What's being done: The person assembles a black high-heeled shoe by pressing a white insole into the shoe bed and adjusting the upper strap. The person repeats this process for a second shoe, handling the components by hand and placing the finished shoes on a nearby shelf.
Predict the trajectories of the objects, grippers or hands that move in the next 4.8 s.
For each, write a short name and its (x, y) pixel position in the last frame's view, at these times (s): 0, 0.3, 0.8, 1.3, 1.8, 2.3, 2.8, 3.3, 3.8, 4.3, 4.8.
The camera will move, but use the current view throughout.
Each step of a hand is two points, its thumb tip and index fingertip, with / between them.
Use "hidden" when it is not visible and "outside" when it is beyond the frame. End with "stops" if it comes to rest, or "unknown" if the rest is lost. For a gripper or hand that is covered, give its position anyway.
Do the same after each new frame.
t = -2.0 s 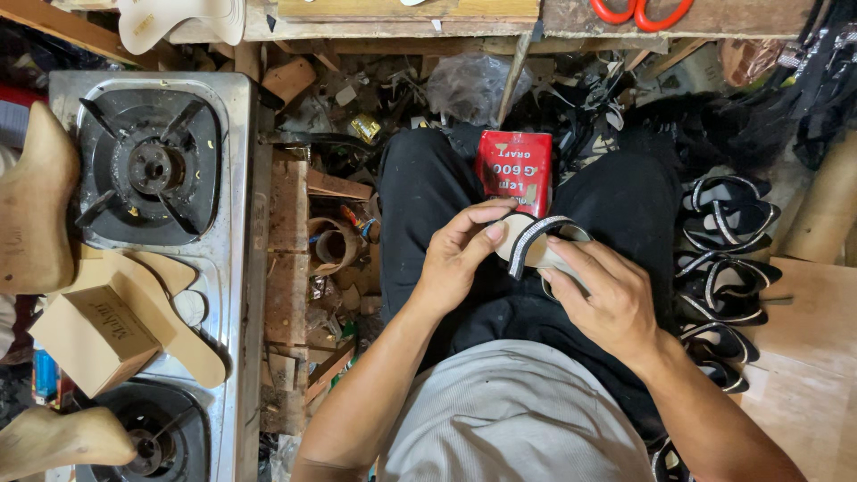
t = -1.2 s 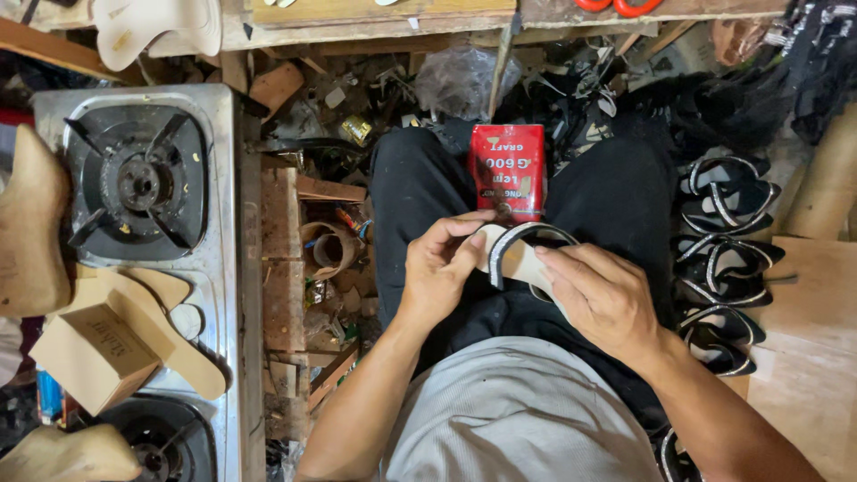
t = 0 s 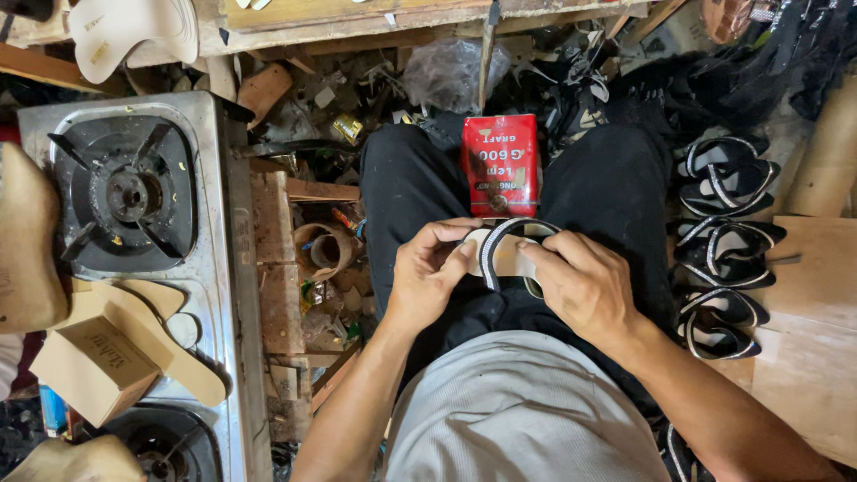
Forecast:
black high-heeled shoe with rhinestone strap: (510, 257) (502, 262) (514, 165) (527, 172) (522, 185) (548, 204) (519, 237) stops
white insole: (506, 257) (502, 264) (509, 189) (523, 205) (513, 227) (541, 243) (520, 282) stops
left hand: (469, 246)/(472, 235) (472, 273)/(458, 249) (518, 275)/(509, 231) (525, 285)/(515, 231) (503, 259)/(510, 243) (516, 285)/(525, 248) (512, 265)/(511, 243) (507, 260)/(505, 249) (502, 254)/(492, 221) (498, 255)/(486, 225) (508, 258)/(488, 223)
right hand: (539, 263)/(524, 246) (538, 271)/(520, 252) (538, 270)/(540, 231) (535, 277)/(531, 243) (539, 284)/(519, 260) (536, 265)/(527, 249) (526, 272)/(521, 280) (527, 261)/(524, 250) (529, 251)/(524, 245) (532, 238)/(532, 242) (546, 234)/(542, 231)

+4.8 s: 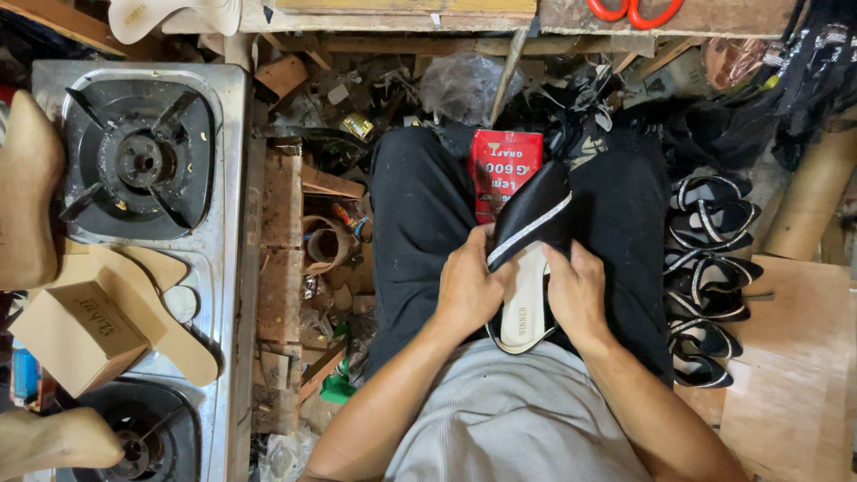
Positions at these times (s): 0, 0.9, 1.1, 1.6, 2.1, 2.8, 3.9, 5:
black high-heeled shoe with rhinestone strap: (529, 249) (498, 268) (500, 272) (482, 275) (500, 282) (494, 284) (463, 262) (464, 246)
white insole: (525, 293) (505, 306) (510, 313) (498, 313) (514, 327) (515, 323) (490, 293) (495, 276)
left hand: (516, 263)/(498, 227) (466, 190)/(501, 202) (470, 193)/(503, 202) (439, 191)/(490, 192) (472, 199)/(506, 203) (451, 209)/(490, 203) (392, 186)/(442, 173) (373, 170)/(429, 146)
right hand: (551, 244)/(547, 242) (513, 241)/(514, 243) (518, 242)/(518, 245) (490, 269)/(497, 250) (499, 279)/(496, 250) (507, 291)/(505, 298) (554, 319)/(525, 299) (544, 281)/(530, 282)

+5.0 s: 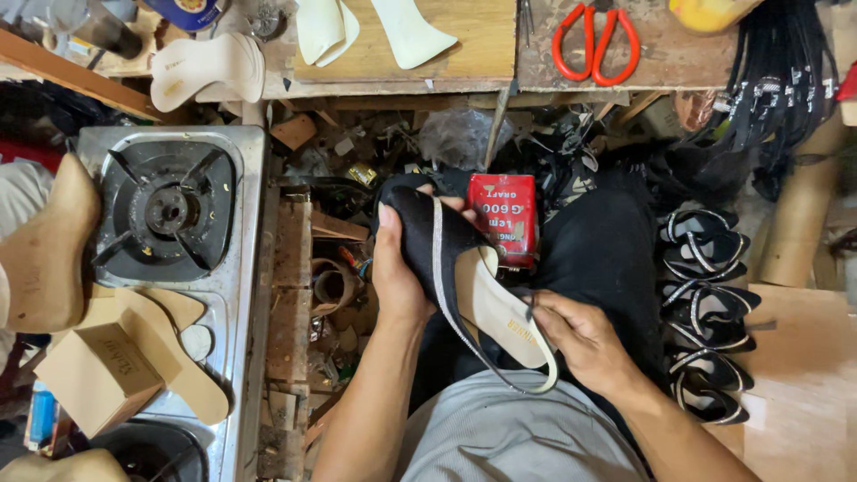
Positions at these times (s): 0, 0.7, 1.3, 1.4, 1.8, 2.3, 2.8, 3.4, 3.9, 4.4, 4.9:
black high-heeled shoe with rhinestone strap: (463, 278) (470, 389) (500, 348) (499, 349) (506, 343) (538, 306) (524, 311) (524, 317) (501, 318) (502, 327) (474, 345)
white insole: (493, 305) (497, 374) (509, 330) (509, 330) (514, 327) (534, 293) (520, 299) (520, 312) (491, 310) (488, 318) (471, 344)
left hand: (378, 210)/(428, 188) (458, 314)/(492, 271) (513, 315)/(513, 264) (515, 317)/(514, 263) (512, 303)/(514, 248) (515, 298)/(512, 224) (502, 246)/(516, 237) (493, 260)/(503, 251) (469, 272)/(475, 263) (462, 292)/(466, 279) (457, 347)/(450, 335)
right hand: (541, 310)/(529, 312) (557, 309)/(533, 307) (541, 291)/(528, 255) (541, 288)/(529, 254) (549, 269)/(532, 248) (552, 288)/(543, 228) (534, 284)/(530, 258) (518, 278)/(514, 264) (494, 304)/(500, 284) (502, 310)/(499, 294) (505, 322)/(503, 308)

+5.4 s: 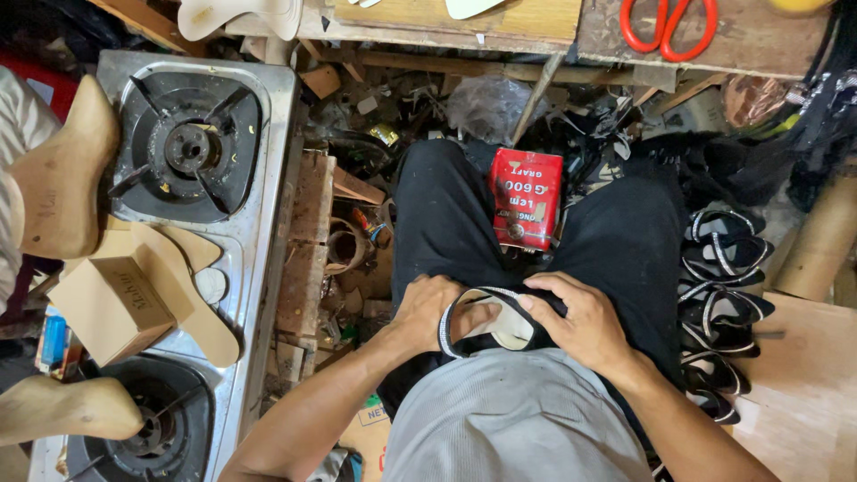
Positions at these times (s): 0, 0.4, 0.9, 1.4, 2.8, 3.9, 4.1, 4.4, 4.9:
black high-heeled shoe with rhinestone strap: (498, 323) (491, 320) (512, 318) (516, 318) (535, 296) (518, 296) (515, 293) (527, 297) (479, 272)
white insole: (498, 323) (482, 318) (504, 322) (509, 323) (544, 336) (531, 333) (530, 328) (539, 335) (507, 298)
left hand: (492, 313)/(472, 313) (440, 295)/(459, 253) (503, 299)/(492, 290) (505, 296)/(495, 288) (514, 219)/(533, 207) (487, 212)/(520, 206) (482, 209)/(517, 201) (500, 218)/(526, 207) (406, 190)/(448, 176)
right hand: (525, 301)/(531, 283) (538, 287)/(535, 281) (533, 290)/(535, 282) (535, 294)/(535, 286) (546, 279)/(534, 261) (539, 325)/(533, 313) (547, 313)/(531, 311) (539, 308)/(534, 315) (575, 316)/(548, 297)

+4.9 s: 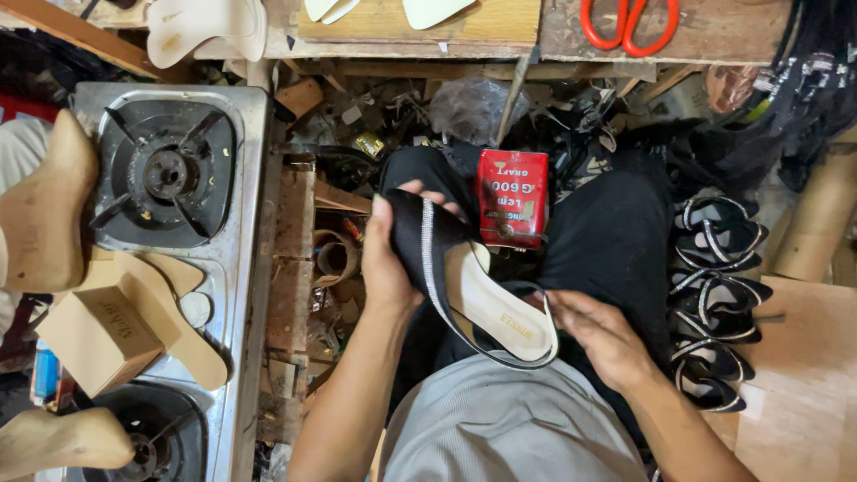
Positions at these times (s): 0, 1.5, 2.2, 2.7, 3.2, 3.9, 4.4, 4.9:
black high-heeled shoe with rhinestone strap: (463, 278) (496, 353) (501, 342) (497, 343) (499, 258) (486, 269) (519, 276) (513, 273)
white insole: (493, 303) (513, 332) (516, 313) (512, 314) (486, 234) (495, 252) (501, 263) (496, 260)
left hand: (381, 202)/(424, 185) (529, 320)/(544, 258) (524, 287)/(531, 245) (513, 287)/(518, 242) (484, 233)/(449, 168) (425, 205)/(439, 206) (450, 230)/(459, 223) (442, 231)/(447, 206)
right hand: (563, 316)/(537, 297) (578, 272)/(539, 267) (563, 267)/(554, 250) (544, 297)/(545, 252) (511, 347)/(500, 319) (528, 327)/(529, 287) (595, 290)/(557, 276) (573, 297)/(557, 267)

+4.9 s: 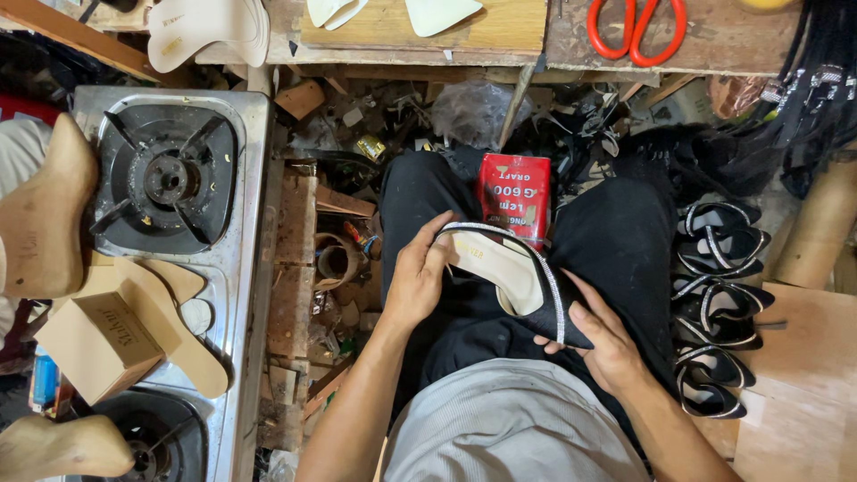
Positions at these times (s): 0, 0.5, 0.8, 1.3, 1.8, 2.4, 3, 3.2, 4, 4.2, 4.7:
white insole: (498, 268) (493, 271) (492, 275) (497, 278) (500, 281) (498, 277) (501, 287) (502, 287) (499, 277) (497, 276) (503, 271)
left hand: (444, 238)/(450, 213) (438, 236)/(445, 224) (437, 240)/(446, 227) (438, 246)/(447, 227) (447, 248)/(451, 228) (431, 233)/(453, 213) (439, 239)/(454, 220) (447, 239)/(456, 229) (454, 251)/(454, 230) (451, 249)/(453, 227) (448, 243)/(454, 215)
right hand: (576, 305)/(559, 274) (570, 312)/(559, 276) (569, 313)/(545, 304) (573, 313)/(549, 306) (583, 305)/(541, 304) (567, 313)/(535, 296) (562, 320)/(542, 289) (563, 314)/(539, 291) (560, 309)/(535, 290) (562, 306)/(534, 290) (570, 311)/(532, 299)

